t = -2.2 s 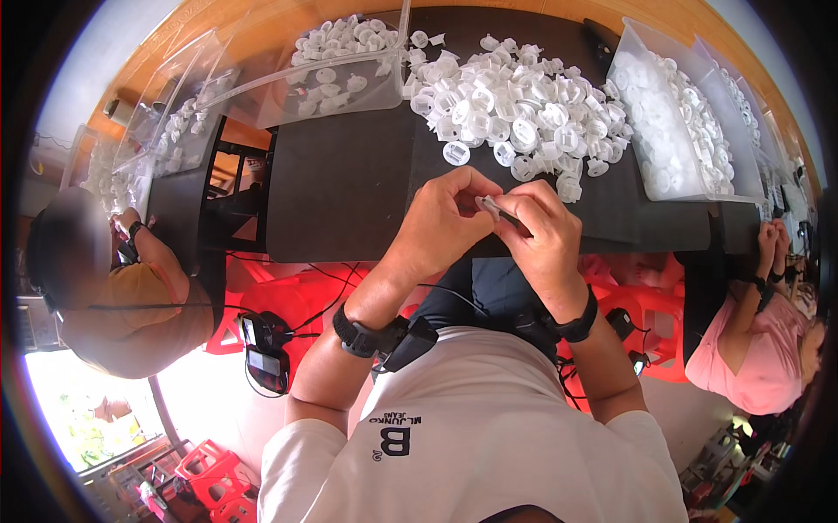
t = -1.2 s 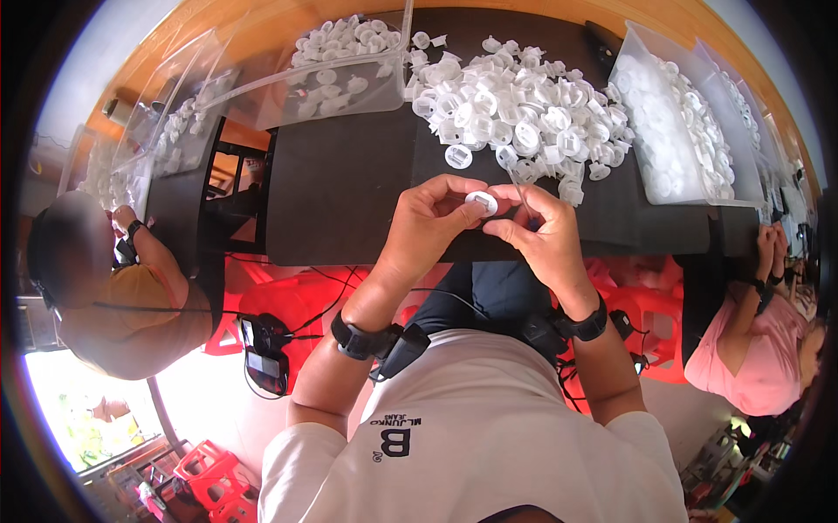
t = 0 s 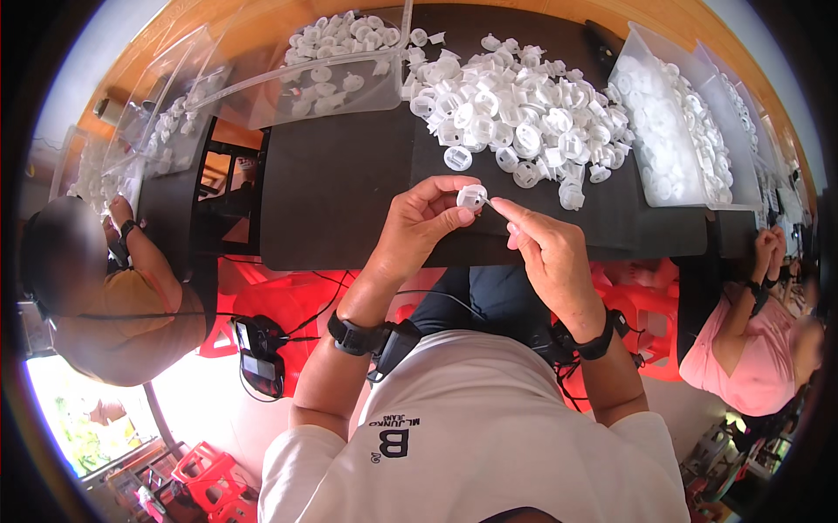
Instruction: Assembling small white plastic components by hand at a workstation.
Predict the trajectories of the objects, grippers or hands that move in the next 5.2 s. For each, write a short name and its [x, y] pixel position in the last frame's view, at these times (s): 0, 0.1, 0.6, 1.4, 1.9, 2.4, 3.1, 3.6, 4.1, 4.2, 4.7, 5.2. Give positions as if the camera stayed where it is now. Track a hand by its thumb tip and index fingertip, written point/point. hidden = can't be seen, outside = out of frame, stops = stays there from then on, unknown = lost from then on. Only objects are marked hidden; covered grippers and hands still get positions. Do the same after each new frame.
thin metal hand tool: [503, 213] [503, 213] [503, 214] [495, 209] [530, 194] [514, 191] [492, 213] [491, 214] [490, 214] [490, 214] [487, 214] [497, 206]
right hand: [518, 230]/[499, 198] [517, 230]/[497, 199] [515, 231]/[498, 202] [524, 230]/[502, 208] [517, 208]/[511, 176] [520, 217]/[511, 193] [525, 245]/[500, 207] [520, 244]/[496, 209] unknown

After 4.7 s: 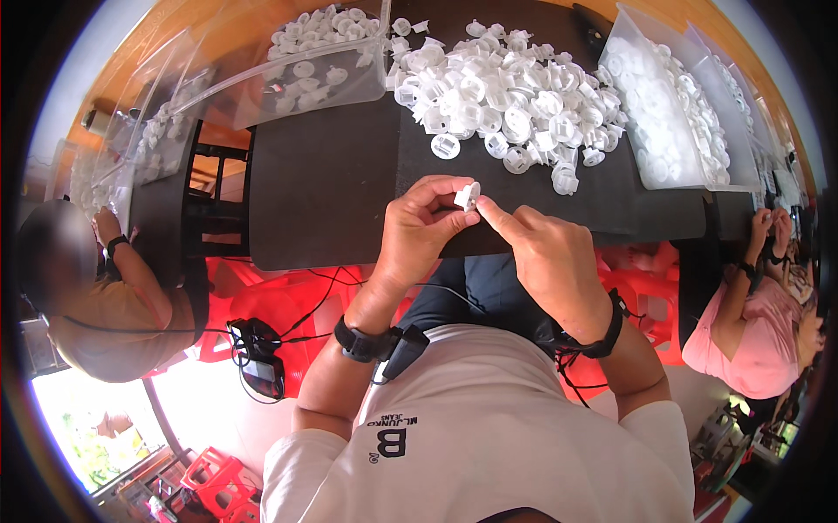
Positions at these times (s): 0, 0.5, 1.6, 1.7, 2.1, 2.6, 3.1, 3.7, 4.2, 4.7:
thin metal hand tool: [478, 203] [488, 194] [475, 198] [474, 198] [539, 191] [541, 187] [514, 201] [513, 251] [504, 256] [531, 262]
round white plastic cap: [467, 196] [470, 194] [467, 189] [462, 188] [298, 18] hidden hidden hidden hidden hidden
round white plastic cap: [445, 146] [445, 146] [445, 146] [445, 146] [445, 146] [446, 141] [485, 201] [485, 268] [478, 271] [486, 272]
left hand: [474, 216]/[470, 182] [473, 214]/[470, 181] [470, 208]/[467, 177] [461, 205]/[458, 172] [297, 29]/outside [451, 155]/[451, 135] [481, 215]/[486, 189] [473, 279]/[478, 251] [472, 272]/[476, 257] [476, 274]/[479, 262]
right hand: [517, 236]/[488, 199] [523, 226]/[496, 194] [507, 227]/[484, 196] [505, 226]/[486, 196] [523, 188]/[520, 165] [528, 180]/[523, 165] [490, 208]/[485, 187] [489, 282]/[485, 254] [480, 281]/[483, 252] [488, 284]/[497, 251]

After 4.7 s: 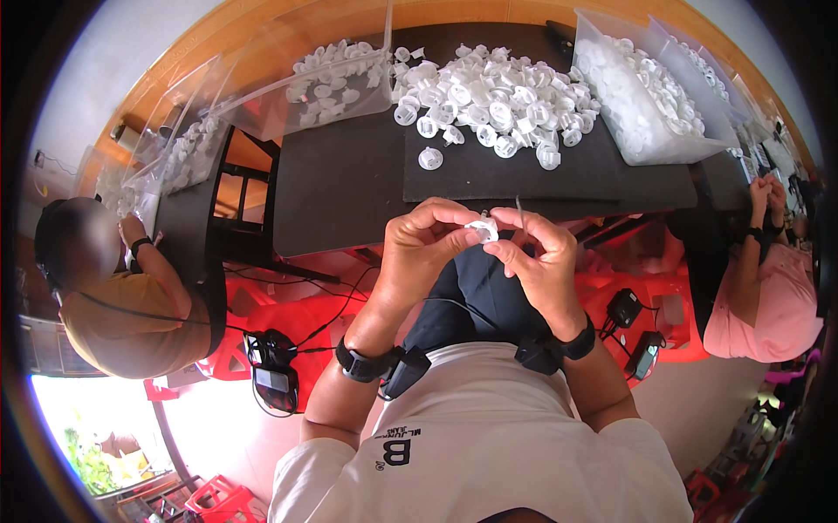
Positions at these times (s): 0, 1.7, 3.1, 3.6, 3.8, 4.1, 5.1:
thin metal hand tool: [522, 220] [506, 227] [504, 217] [491, 245] [480, 244] [461, 255] [509, 241]
round white plastic cap: [483, 230] [478, 241] [473, 236] [462, 246] [466, 249] [460, 256] [478, 255]
left hand: [475, 235]/[475, 222] [469, 247]/[473, 222] [474, 241]/[473, 216] [466, 256]/[471, 230] [466, 258]/[473, 231] [459, 267]/[468, 238] [471, 264]/[471, 238]
right hand: [487, 244]/[491, 213] [480, 260]/[487, 223] [472, 253]/[483, 225] [464, 259]/[475, 237] [467, 260]/[477, 241] [466, 269]/[470, 251] [479, 274]/[484, 251]

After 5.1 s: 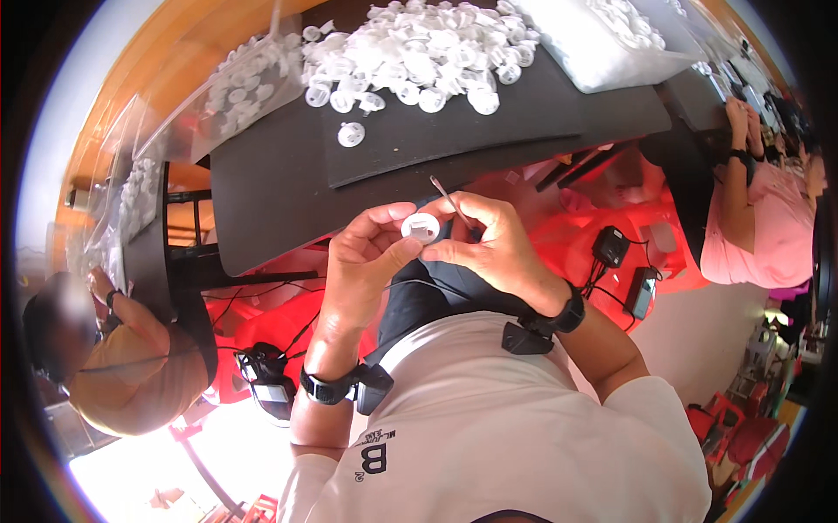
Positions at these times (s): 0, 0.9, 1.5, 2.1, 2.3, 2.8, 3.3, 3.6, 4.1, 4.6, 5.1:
thin metal hand tool: [453, 205] [424, 196] [425, 210] [425, 213] [425, 213] [420, 214] [427, 189] [429, 183] [426, 207] [419, 210] [417, 210]
round white plastic cap: [420, 229] [395, 201] [396, 206] [397, 208] [397, 209] [407, 217] [410, 215] [408, 211] [405, 207] stops
left hand: [415, 241]/[411, 210] [388, 210]/[393, 186] [391, 219]/[393, 194] [391, 222]/[396, 195] [393, 223]/[395, 196] [408, 231]/[404, 207] [400, 223]/[406, 195] [407, 230]/[409, 193] [407, 226]/[401, 190] stops
right hand: [425, 250]/[427, 223] [453, 213]/[421, 183] [455, 223]/[415, 196] [453, 223]/[414, 199] [454, 224]/[414, 198] [455, 228]/[423, 211] [426, 216]/[411, 177] [421, 212]/[407, 184] [472, 232]/[430, 197] [469, 238]/[425, 204] [464, 239]/[420, 202]

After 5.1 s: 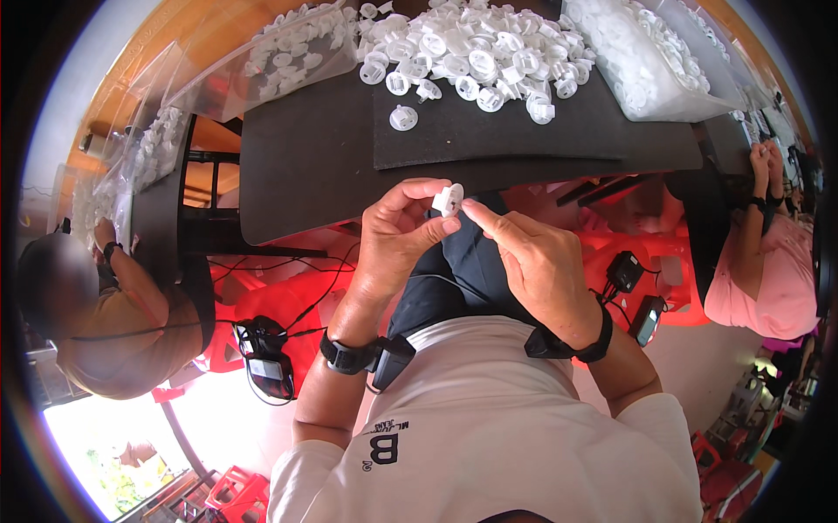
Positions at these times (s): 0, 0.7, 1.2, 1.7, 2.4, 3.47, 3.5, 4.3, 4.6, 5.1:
thin metal hand tool: [463, 207] [460, 205] [457, 203] [455, 206] [455, 199] [522, 137] [524, 139] [516, 153] [514, 155] [540, 151]
round white plastic cap: [403, 118] [403, 118] [403, 118] [403, 118] [403, 118] [406, 120] [408, 121] [470, 183] [474, 191] [485, 184]
left hand: [456, 223]/[446, 184] [456, 227]/[451, 190] [454, 221]/[443, 186] [452, 219]/[442, 183] [452, 212]/[442, 179] [398, 127]/[402, 106] [401, 130]/[404, 108] [462, 199]/[462, 164] [458, 209]/[464, 171] [481, 208]/[478, 167]
right hand: [504, 243]/[471, 199] [501, 244]/[466, 207] [505, 236]/[465, 198] [501, 237]/[463, 201] [499, 231]/[465, 194] [512, 147]/[503, 126] [512, 148]/[503, 126] [485, 180]/[487, 178] [488, 186]/[492, 184] [505, 169]/[498, 173]

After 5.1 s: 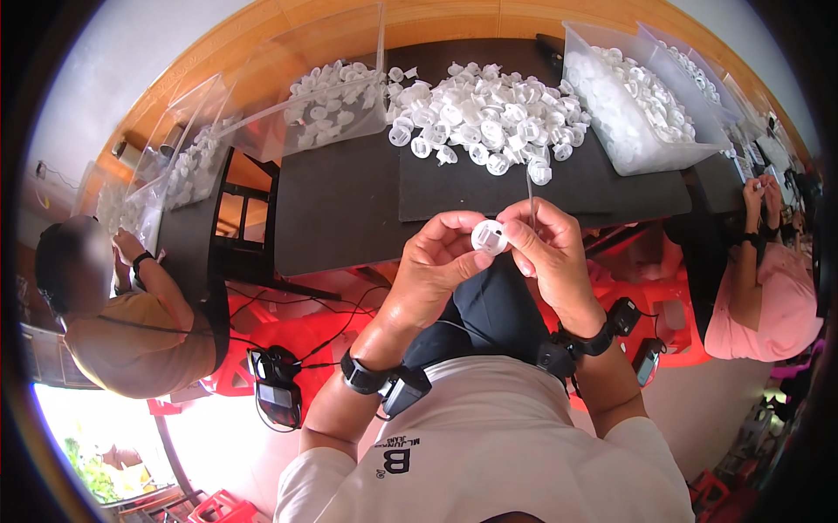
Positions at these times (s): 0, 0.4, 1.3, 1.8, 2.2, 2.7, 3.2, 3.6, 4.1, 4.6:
thin metal hand tool: [533, 209] [519, 218] [518, 240] [515, 241] [503, 234] [495, 249] [493, 261] [499, 259] [505, 236] [490, 228]
round white plastic cap: [490, 237] [482, 235] [485, 243] [485, 245] [488, 251] [477, 253] [475, 256] [480, 255] [468, 252] [451, 230]
left hand: [486, 256]/[484, 223] [483, 245]/[480, 221] [477, 251]/[476, 232] [476, 247]/[475, 235] [479, 249]/[481, 238] [479, 258]/[477, 233] [472, 261]/[478, 235] [477, 257]/[480, 238] [462, 262]/[464, 238] [454, 244]/[451, 221]
right hand: [505, 225]/[500, 228] [494, 237]/[491, 226] [492, 255]/[486, 230] [492, 257]/[489, 229] [481, 268]/[489, 237] [476, 263]/[479, 239] [478, 264]/[480, 243] [476, 266]/[482, 243] [472, 262]/[479, 245] [486, 241]/[487, 223]

